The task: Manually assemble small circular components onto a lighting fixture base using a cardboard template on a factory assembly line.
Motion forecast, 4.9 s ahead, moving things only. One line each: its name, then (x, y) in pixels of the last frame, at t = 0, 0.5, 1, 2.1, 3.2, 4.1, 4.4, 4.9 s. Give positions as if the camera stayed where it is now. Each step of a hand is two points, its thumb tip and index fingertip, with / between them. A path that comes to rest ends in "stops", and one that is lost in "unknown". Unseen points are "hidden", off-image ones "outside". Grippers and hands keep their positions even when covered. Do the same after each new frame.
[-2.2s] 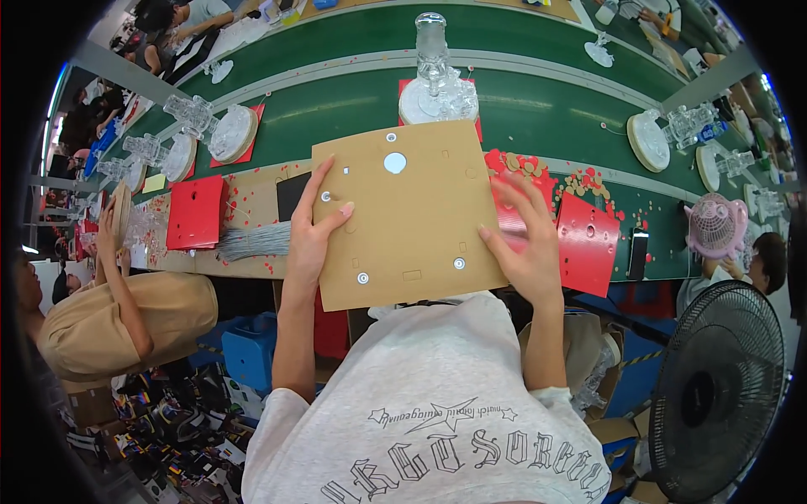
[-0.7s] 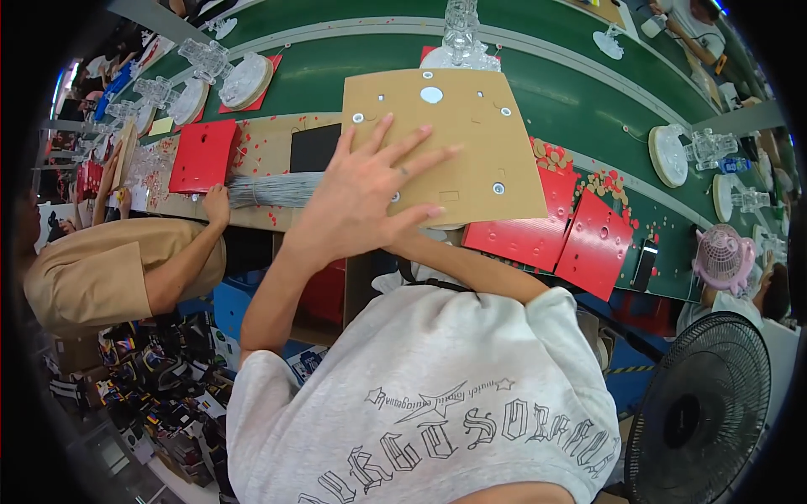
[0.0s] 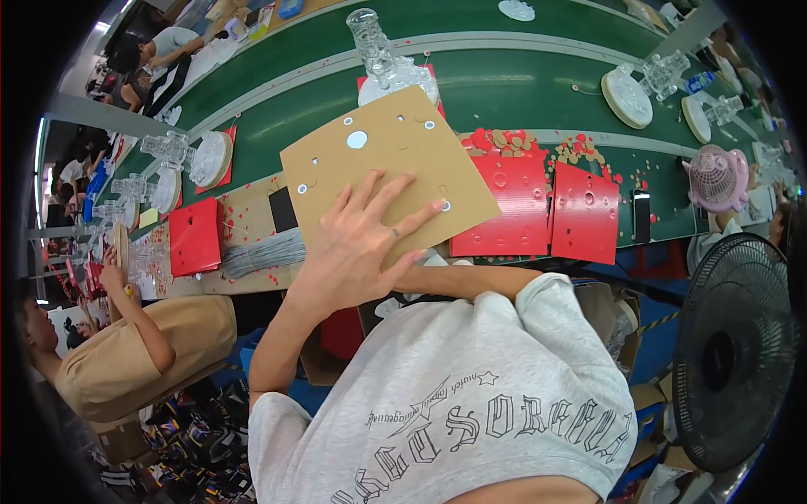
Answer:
thin silver wire tie: hidden hidden hidden (458, 202) (451, 201) (451, 197) (432, 202) (489, 178)
left hand: (415, 252)/(440, 206) (407, 246)/(452, 215) (404, 250)/(444, 202) (412, 262)/(440, 210) (408, 260)/(437, 208) (427, 201)/(416, 189) (410, 206)/(400, 199) (362, 206)/(349, 214)
right hand: (384, 250)/(379, 241) (562, 213)/(555, 214) (629, 127)/(622, 100) (491, 217)/(461, 196) (484, 213)/(465, 192) (471, 218)/(455, 189) (445, 247)/(438, 179) (402, 222)/(386, 208)

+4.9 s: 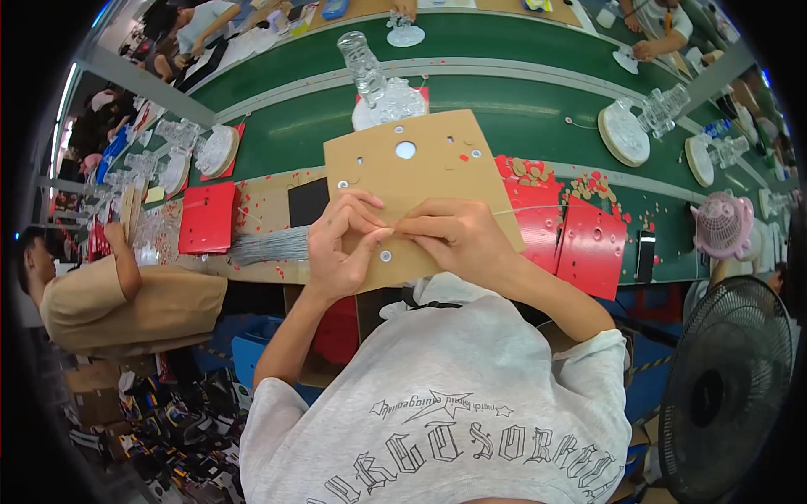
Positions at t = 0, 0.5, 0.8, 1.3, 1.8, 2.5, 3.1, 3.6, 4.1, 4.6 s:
cardboard template, brown with a red face: (416, 189) (408, 206) (409, 209) (411, 211) (414, 207) (416, 213) (420, 212) (422, 212) (421, 215) (433, 218)
thin silver wire tie: (504, 212) (513, 232) (516, 234) (485, 239) (515, 246) (512, 238) (508, 240) (508, 245) (508, 247) (514, 252)
left hand: (375, 225)/(362, 232) (365, 269)/(323, 199) (370, 273)/(331, 204) (373, 271)/(330, 204) (388, 268)/(349, 203) (375, 271)/(349, 207) (379, 268)/(355, 207) (378, 271)/(359, 217) (377, 272)/(358, 219) (387, 278)/(368, 225)
right hand: (414, 245)/(399, 230) (421, 265)/(389, 256) (429, 271)/(390, 258) (424, 281)/(396, 257) (438, 281)/(408, 258) (426, 279)/(398, 258) (431, 281)/(396, 257) (430, 282)/(398, 258) (424, 283)/(397, 259) (425, 285)/(400, 264)

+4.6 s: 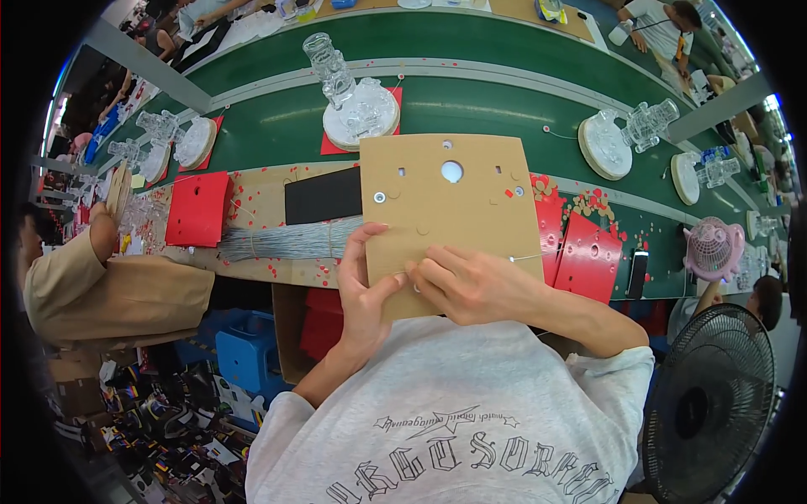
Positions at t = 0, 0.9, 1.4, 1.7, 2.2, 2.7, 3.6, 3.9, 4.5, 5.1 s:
cardboard template, brown with a red face: (449, 220) (449, 218) (456, 229) (454, 230) (455, 243) (462, 255) (458, 260) (456, 259) (464, 257) (475, 260)
thin silver wire tie: (527, 257) (530, 253) (532, 270) (529, 274) (529, 288) (536, 303) (532, 308) (533, 306) (536, 306) (542, 304)
left hand: (399, 279)/(381, 224) (390, 271)/(386, 253) (385, 279)/(380, 284) (393, 249)/(392, 237) (426, 288)/(463, 246) (472, 274)/(494, 216) (468, 279)/(497, 225) (469, 279)/(498, 225) (474, 277)/(504, 228) (496, 242)/(504, 205)
right hand: (437, 288)/(414, 266) (444, 277)/(428, 258) (430, 325)/(424, 278) (424, 336)/(417, 283) (615, 266)/(606, 235) (547, 226)/(534, 213) (529, 243)/(516, 216) (533, 248)/(520, 219) (534, 250)/(531, 228) (536, 248)/(533, 228)

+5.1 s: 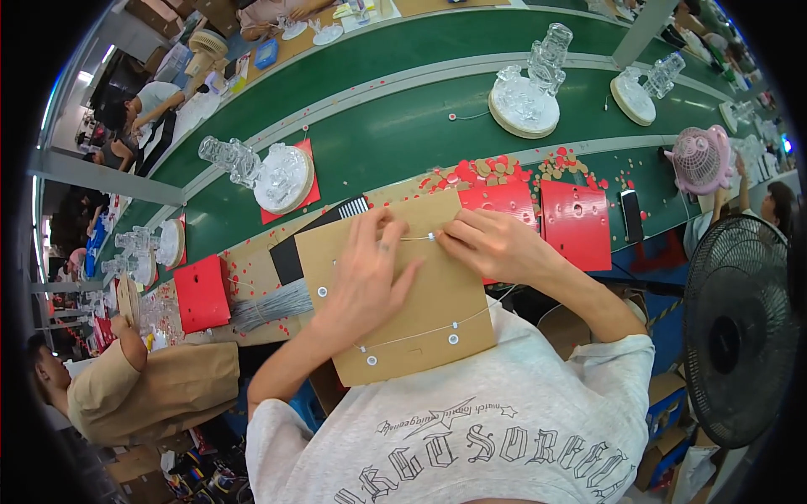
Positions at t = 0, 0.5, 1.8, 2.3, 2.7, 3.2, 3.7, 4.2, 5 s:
cardboard template, brown with a red face: (397, 287) (409, 279) (424, 282) (428, 279) (431, 274) (430, 273) (438, 274) (438, 268) (439, 263)
thin silver wire tie: (483, 310) (487, 298) (507, 245) (497, 228) (501, 224) (492, 216) (500, 218) (498, 220) (476, 213)
left hand: (414, 263)/(405, 224) (349, 257)/(339, 255) (362, 263)/(325, 202) (367, 261)/(336, 202) (371, 256)/(340, 198) (368, 259)/(332, 201) (372, 257)/(341, 202) (374, 254)/(345, 201) (379, 248)/(377, 231)
right hand: (465, 251)/(453, 233) (449, 257)/(448, 245) (413, 259)/(382, 241) (423, 258)/(391, 238) (421, 254)/(392, 238) (422, 245)/(398, 234) (436, 249)/(402, 235) (424, 250)/(393, 237) (498, 238)/(499, 207)

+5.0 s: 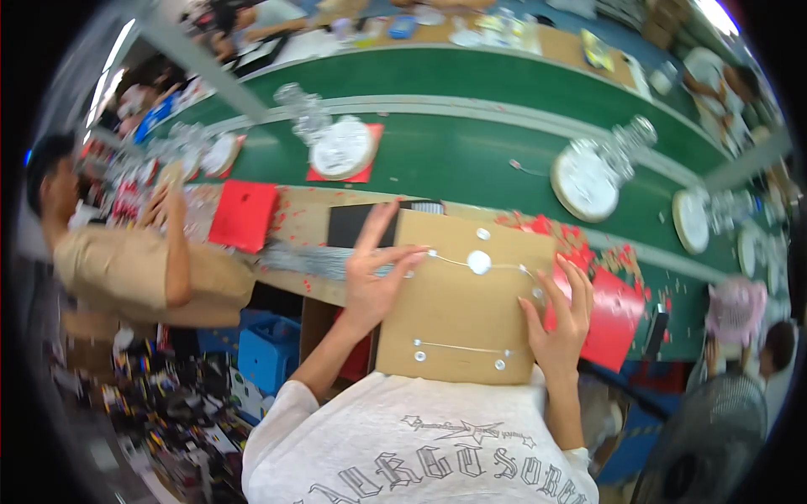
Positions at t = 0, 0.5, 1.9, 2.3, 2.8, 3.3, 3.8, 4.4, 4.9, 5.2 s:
thin silver wire tie: (520, 271) (527, 292) (486, 338) (451, 361) (453, 358) (455, 360) (452, 360) (452, 361) (462, 356) (466, 354)
left hand: (416, 259)/(422, 243) (400, 249)/(400, 253) (422, 250)/(424, 219) (426, 250)/(427, 244) (419, 249)/(425, 240) (436, 254)/(439, 245) (427, 264)/(438, 257) (447, 278)/(443, 270) (430, 260)/(444, 235) (430, 265)/(462, 244)
right hand: (528, 302)/(543, 275) (502, 335)/(531, 302) (455, 220)/(472, 180) (491, 256)/(514, 217) (485, 244)/(475, 230) (465, 259)/(456, 251) (457, 263)/(456, 261) (460, 253)/(459, 252) (465, 262)/(464, 251) (456, 266)/(461, 251)

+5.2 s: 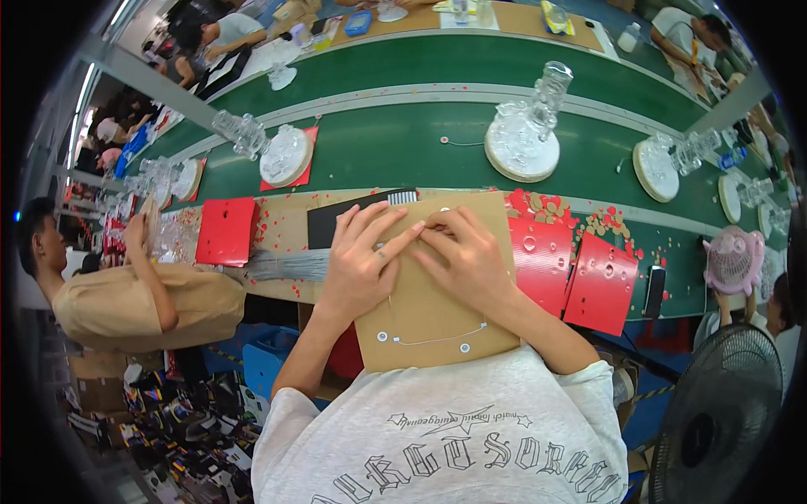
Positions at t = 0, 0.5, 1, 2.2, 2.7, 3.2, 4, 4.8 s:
cardboard template, brown with a red face: (432, 282) (440, 283) (437, 271) (370, 175) (375, 168) stops
white round lamp base with clear top: (522, 144) (522, 144) (522, 144) (522, 144) (514, 142) (376, 200) (434, 234) (453, 236)
left hand: (393, 251)/(421, 225) (410, 258)/(431, 238) (395, 241)/(408, 224) (338, 347)/(338, 337) (360, 302)/(363, 295) (379, 241)/(406, 220) (347, 267)/(353, 235) (347, 332)/(341, 281)
right hand: (419, 249)/(420, 233) (444, 225)/(453, 209) (498, 176)/(491, 159) (355, 131)/(359, 121) (533, 101)/(536, 83) (524, 240)/(523, 208) (483, 255)/(491, 215) (444, 315)/(439, 283)

